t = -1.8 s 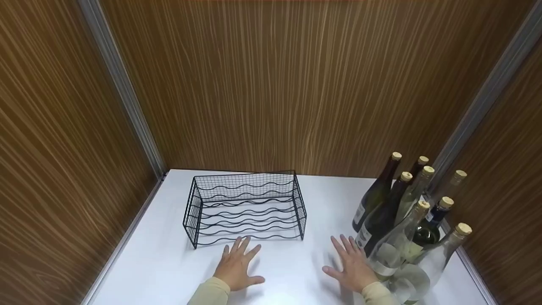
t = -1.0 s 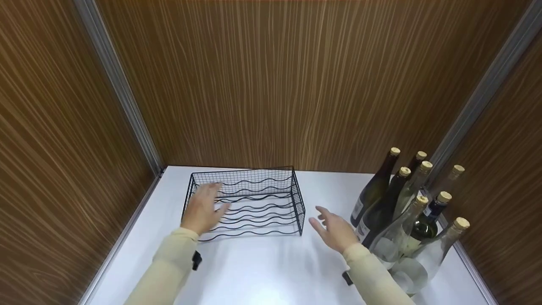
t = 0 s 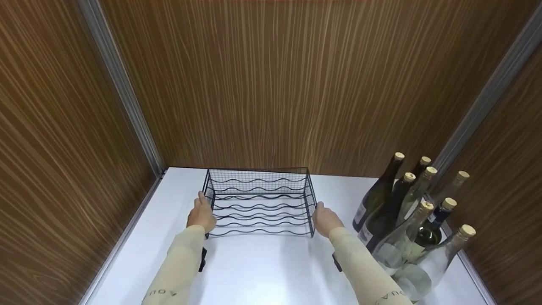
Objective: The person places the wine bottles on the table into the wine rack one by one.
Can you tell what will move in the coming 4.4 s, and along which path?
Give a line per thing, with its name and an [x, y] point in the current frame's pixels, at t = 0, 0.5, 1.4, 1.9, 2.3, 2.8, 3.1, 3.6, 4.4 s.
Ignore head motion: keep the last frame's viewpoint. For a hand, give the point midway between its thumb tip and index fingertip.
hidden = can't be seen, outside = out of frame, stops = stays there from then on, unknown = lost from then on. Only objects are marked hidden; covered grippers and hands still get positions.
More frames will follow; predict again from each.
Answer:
slender clear glass wine bottle: [430, 269] [430, 269] [430, 269] [430, 269] [430, 269] [430, 269] [430, 269] [430, 269] [415, 266]
left hand: [211, 201] [210, 201] [209, 202] [207, 201] [204, 215] [205, 240] [211, 246] [220, 250] [222, 253]
right hand: [320, 207] [319, 207] [318, 209] [320, 212] [329, 221] [379, 237] [425, 239] [434, 248] [417, 253]

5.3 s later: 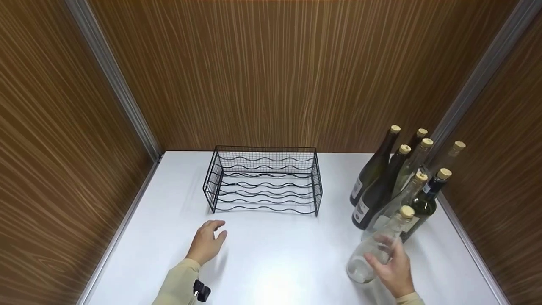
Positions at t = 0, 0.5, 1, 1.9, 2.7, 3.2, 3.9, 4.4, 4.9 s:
slender clear glass wine bottle: [378, 249] [335, 238] [322, 230] [320, 228] [294, 221] [280, 245] [278, 247] [277, 245] [279, 240]
left hand: [232, 224] [237, 224] [239, 225] [272, 226] [278, 221] [274, 235] [265, 248] stops
right hand: [376, 242] [334, 231] [322, 225] [318, 242] [315, 241] [312, 254] [309, 253] [308, 245] [313, 228]

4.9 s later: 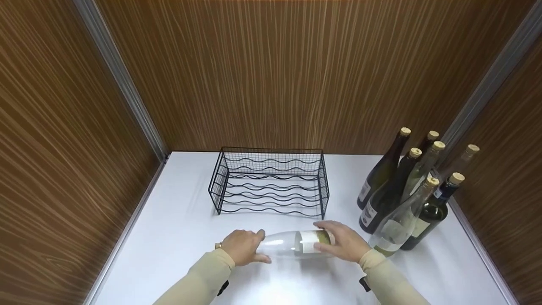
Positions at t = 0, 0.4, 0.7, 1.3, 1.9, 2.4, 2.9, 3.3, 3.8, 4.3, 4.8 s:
slender clear glass wine bottle: [284, 244] [280, 234] [275, 224] [270, 213] [253, 199] [247, 194] [233, 195] stops
left hand: [271, 248] [263, 244] [260, 238] [261, 228] [252, 219] [249, 210] [238, 208] stops
right hand: [319, 232] [334, 196] [329, 186] stops

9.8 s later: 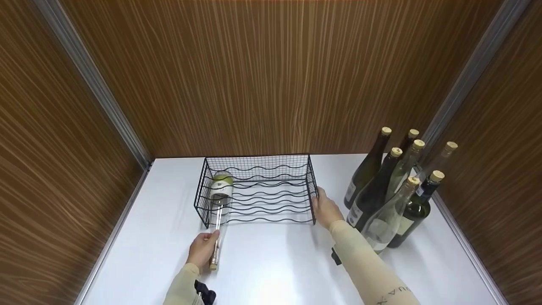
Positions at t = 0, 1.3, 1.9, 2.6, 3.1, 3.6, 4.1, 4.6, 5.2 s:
slender clear glass wine bottle: [219, 210] [211, 218] stops
wide clear glass wine bottle: [385, 220] [385, 220] [385, 220] [383, 221] [381, 222] [362, 221] [340, 226] [333, 227] [333, 226]
left hand: [220, 231] [200, 189] [209, 185] [206, 195] stops
right hand: [318, 189] [368, 231] [398, 232] [383, 237] [379, 237] [362, 239] [342, 241] [332, 238] [330, 237]

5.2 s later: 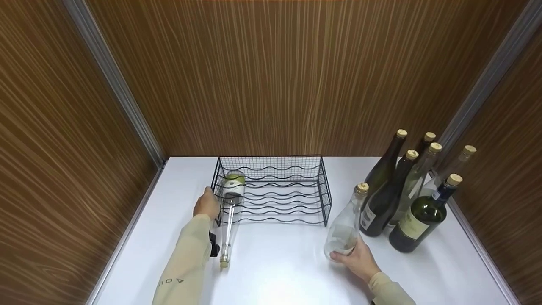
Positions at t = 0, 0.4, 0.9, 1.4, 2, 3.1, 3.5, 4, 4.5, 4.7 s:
wide clear glass wine bottle: [345, 228] [343, 225] [349, 214] [344, 210] [329, 215] [301, 247] [300, 259] [299, 258] [295, 255] [293, 254]
left hand: [219, 194] [219, 193] [217, 185] [223, 180] [255, 185] [290, 241] [288, 256] [285, 257] [282, 257] [280, 257]
right hand: [342, 239] [339, 237] [344, 232] [347, 228] [343, 234] [335, 256] [332, 263] [332, 262] [328, 252] [329, 237]

